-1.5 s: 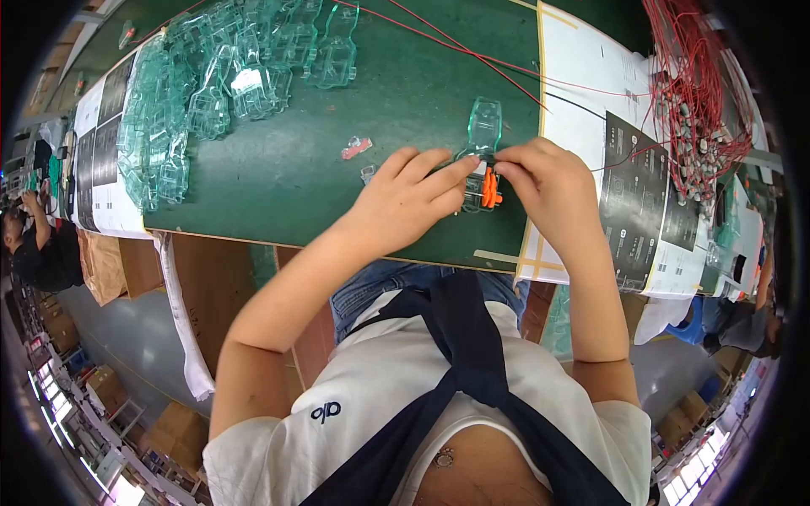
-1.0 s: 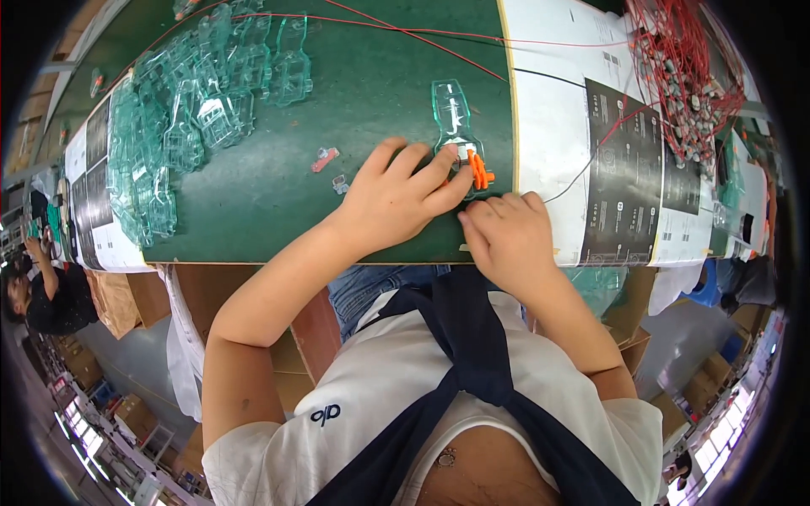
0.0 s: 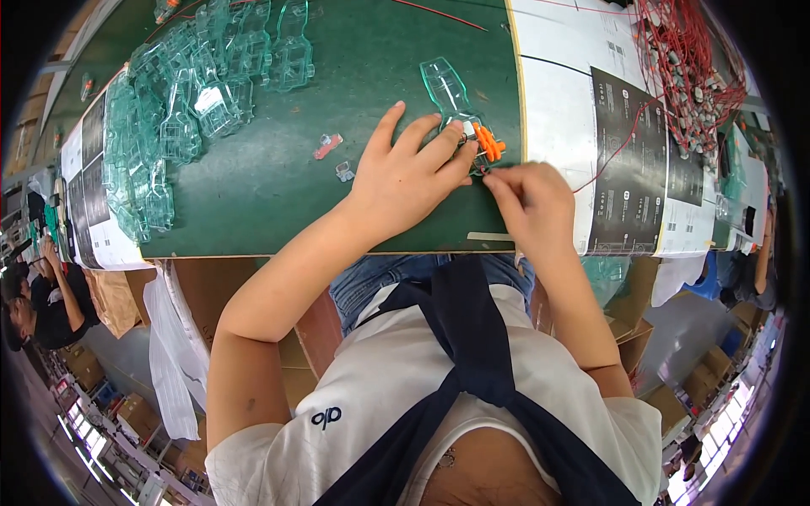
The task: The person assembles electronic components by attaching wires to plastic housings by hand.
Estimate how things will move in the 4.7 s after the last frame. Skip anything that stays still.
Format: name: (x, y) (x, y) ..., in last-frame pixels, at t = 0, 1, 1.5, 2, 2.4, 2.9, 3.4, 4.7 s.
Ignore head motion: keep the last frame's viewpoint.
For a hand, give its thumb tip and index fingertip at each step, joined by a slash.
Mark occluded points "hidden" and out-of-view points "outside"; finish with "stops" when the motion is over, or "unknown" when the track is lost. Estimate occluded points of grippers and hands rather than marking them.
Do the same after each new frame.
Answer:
clear green housing with orange gears: (458, 120) (442, 134) (446, 105) (450, 122) (455, 119) (456, 112) outside (85, 63)
clear green housing with orange gears: hidden outside outside outside outside outside outside (469, 72)
clear green plastic cover: (291, 51) (328, 12) (489, 27) (475, 109) (451, 104) (465, 102) outside (85, 62)
small motor with red and black wires: (466, 129) (464, 131) (463, 132) (453, 137) (459, 130) (448, 145) hidden hidden
left hand: (457, 173)/(469, 145) (484, 179)/(472, 154) (478, 181)/(466, 149) (474, 185)/(448, 118) (466, 185)/(426, 112) (462, 172)/(451, 141) outside (429, 91)/(427, 66)
right hand: (489, 189)/(496, 185) (324, 85)/(334, 41) (493, 84)/(499, 35) (479, 183)/(503, 108) (451, 179)/(470, 110) (453, 159)/(455, 85) (514, 110)/(505, 78) (682, 142)/(678, 147)

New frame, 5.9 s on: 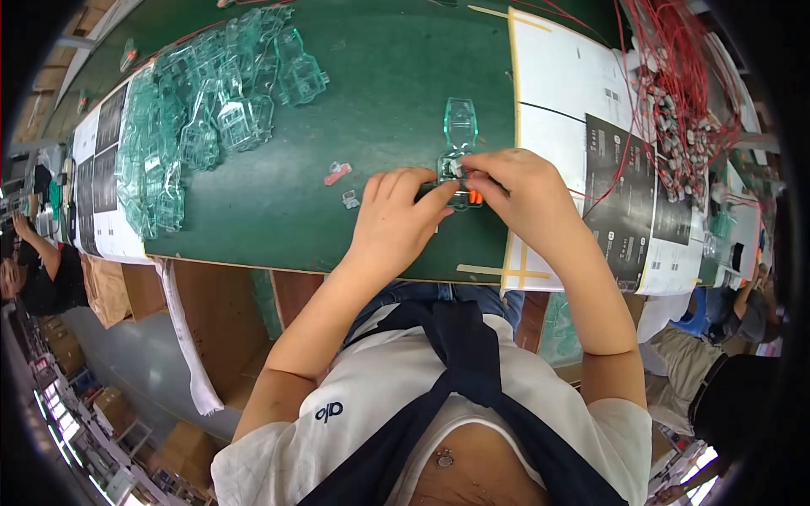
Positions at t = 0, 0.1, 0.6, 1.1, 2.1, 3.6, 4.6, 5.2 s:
clear green plastic cover: (297, 70) (297, 70) (297, 70) (297, 70) (297, 70) (372, 35) (522, 136) (467, 139)
small motor with red and black wires: (454, 167) (449, 165) (457, 170) (452, 169) (465, 164) hidden (484, 158) hidden
left hand: (444, 210)/(452, 182) (445, 209)/(453, 183) (447, 212)/(455, 188) (443, 210)/(449, 183) (450, 202)/(465, 177) (492, 200)/(478, 175) (483, 205)/(481, 146) (477, 196)/(443, 132)
right hand: (482, 178)/(476, 154) (469, 176)/(461, 155) (475, 175)/(471, 160) (471, 165)/(483, 167) (487, 198)/(490, 200) (418, 67)/(411, 38) (523, 181)/(535, 134) (473, 189)/(490, 141)

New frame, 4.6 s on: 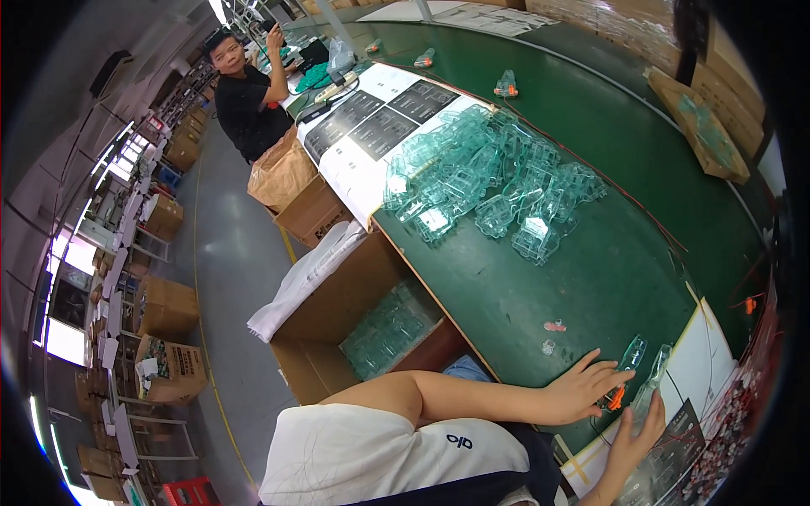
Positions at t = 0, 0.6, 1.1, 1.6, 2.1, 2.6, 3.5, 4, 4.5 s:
clear green housing with orange gears: (623, 373) (624, 377) (618, 389) (599, 141) (610, 142) stops
clear green housing with orange gears: (749, 307) (749, 307) (749, 307) (749, 307) (749, 307) (752, 302) (604, 342) (601, 343) (605, 335)
clear green plastic cover: (651, 386) (629, 367) (624, 386) (599, 137) (611, 140) stops
small motor with red and black wires: hidden hidden hidden hidden (682, 496) hidden (589, 345) (588, 351) (597, 345)
left hand: (592, 410)/(627, 375) (598, 402)/(618, 351) (585, 403)/(607, 384) (609, 147)/(594, 136) (670, 200)/(687, 186) (725, 278)/(736, 272) (563, 373)/(583, 341) (560, 368)/(577, 352) (570, 367)/(591, 354)
right hand: (623, 414)/(653, 390) (597, 396)/(631, 376) (591, 397)/(621, 372) (645, 415)/(659, 398) (671, 502)/(684, 496) unknown

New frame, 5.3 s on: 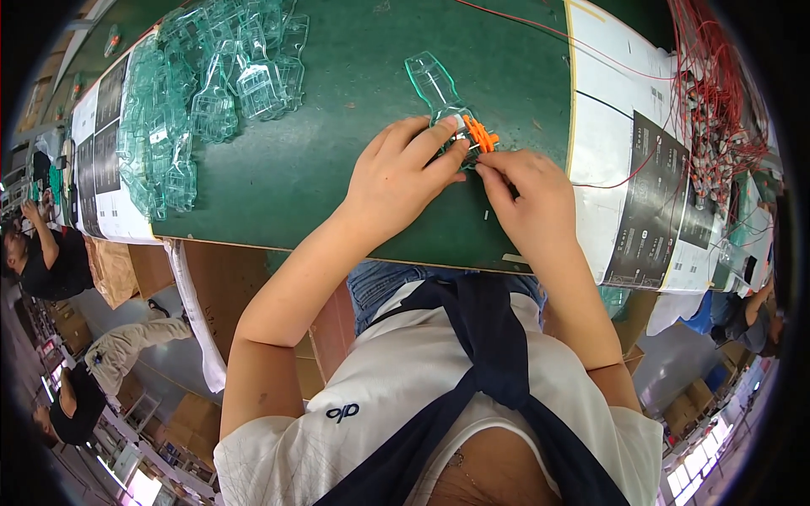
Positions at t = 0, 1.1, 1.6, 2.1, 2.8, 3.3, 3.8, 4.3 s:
clear green housing with orange gears: (447, 108) (446, 102) (453, 103) (448, 97) (451, 108) (472, 109) (501, 156) outside
clear green plastic cover: hidden hidden outside (508, 44) (501, 105) (468, 94) (498, 150) outside
left hand: (450, 170)/(465, 140) (480, 167)/(466, 141) (476, 171)/(465, 146) (475, 175)/(452, 105) (464, 174)/(407, 92) (462, 186)/(420, 84) (471, 191)/(471, 148) outside
right hand: (486, 171)/(489, 169) (502, 184)/(495, 169) outside (539, 94)/(530, 60) (490, 178)/(515, 110) (449, 160)/(476, 100) (476, 193)/(481, 107) (581, 140)/(588, 110)

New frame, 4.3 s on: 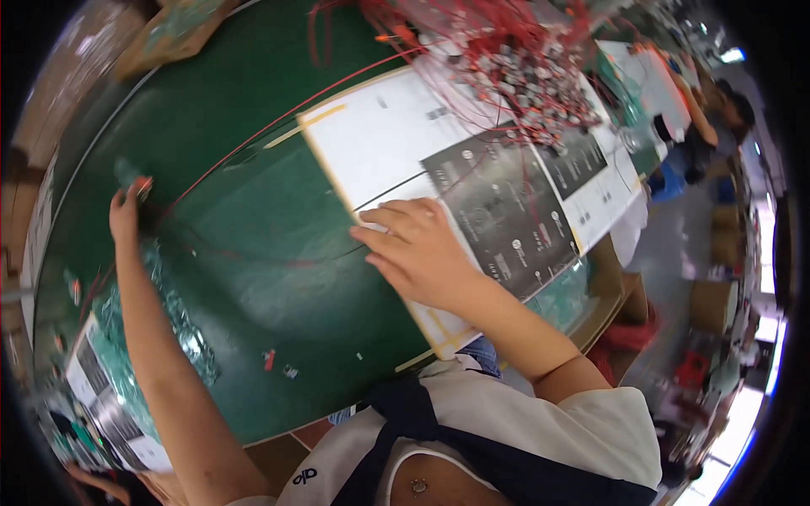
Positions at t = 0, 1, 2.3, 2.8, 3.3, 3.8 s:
clear green housing with orange gears: (132, 180) (98, 332) stops
clear green housing with orange gears: (402, 35) (345, 10) (316, 315) (316, 317) (314, 303) (309, 302)
clear green plastic cover: (129, 177) (97, 331) stops
small motor with red and black wires: hidden (676, 206) (335, 312) (338, 302) (344, 286) (340, 289)
left hand: (141, 177)/(132, 178) (347, 33)/(325, 35) (355, 337)/(342, 323) (350, 332)/(339, 318) (353, 321)/(346, 300) (355, 316)/(347, 298)
right hand: (395, 243)/(378, 221) (679, 213)/(677, 198) (345, 307)/(338, 300) (349, 294)/(353, 290) (381, 325)/(388, 324) (366, 317)/(366, 315)

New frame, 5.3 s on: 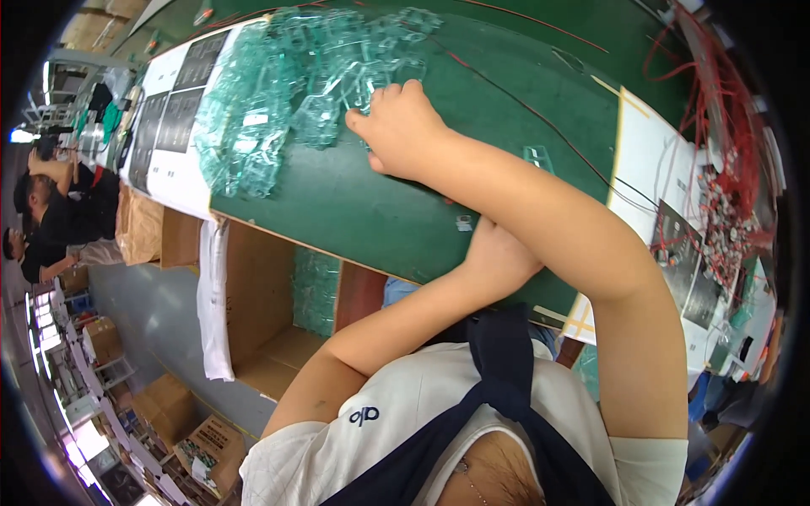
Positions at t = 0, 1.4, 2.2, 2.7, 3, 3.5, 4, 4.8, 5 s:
clear green housing with orange gears: (539, 162) (544, 202) (542, 214) (573, 193) outside outside stops
clear green housing with orange gears: hidden (678, 95) (678, 95) (678, 95) (678, 95) (678, 95) (643, 132) (539, 220) (513, 212)
clear green plastic cover: (377, 86) (588, 204) (541, 195) (571, 178) outside outside stops
small motor with red and black wires: (677, 255) (677, 255) (677, 255) (677, 255) (677, 255) (677, 255) (689, 271) (580, 225) (516, 223)
left hand: (549, 247)/(553, 218) (533, 251)/(544, 208) (537, 268)/(530, 204) (549, 231)/(552, 188) outside outside (611, 10)/outside (504, 247)/(522, 219) (492, 262)/(505, 239)
right hand: (377, 150)/(368, 112) (571, 248)/(582, 201) (527, 255)/(551, 207) (563, 250)/(570, 211) (621, 249)/(620, 227) (683, 314)/(690, 303) (666, 276)/(669, 274) (576, 242)/(581, 214) (529, 235)/(528, 210)

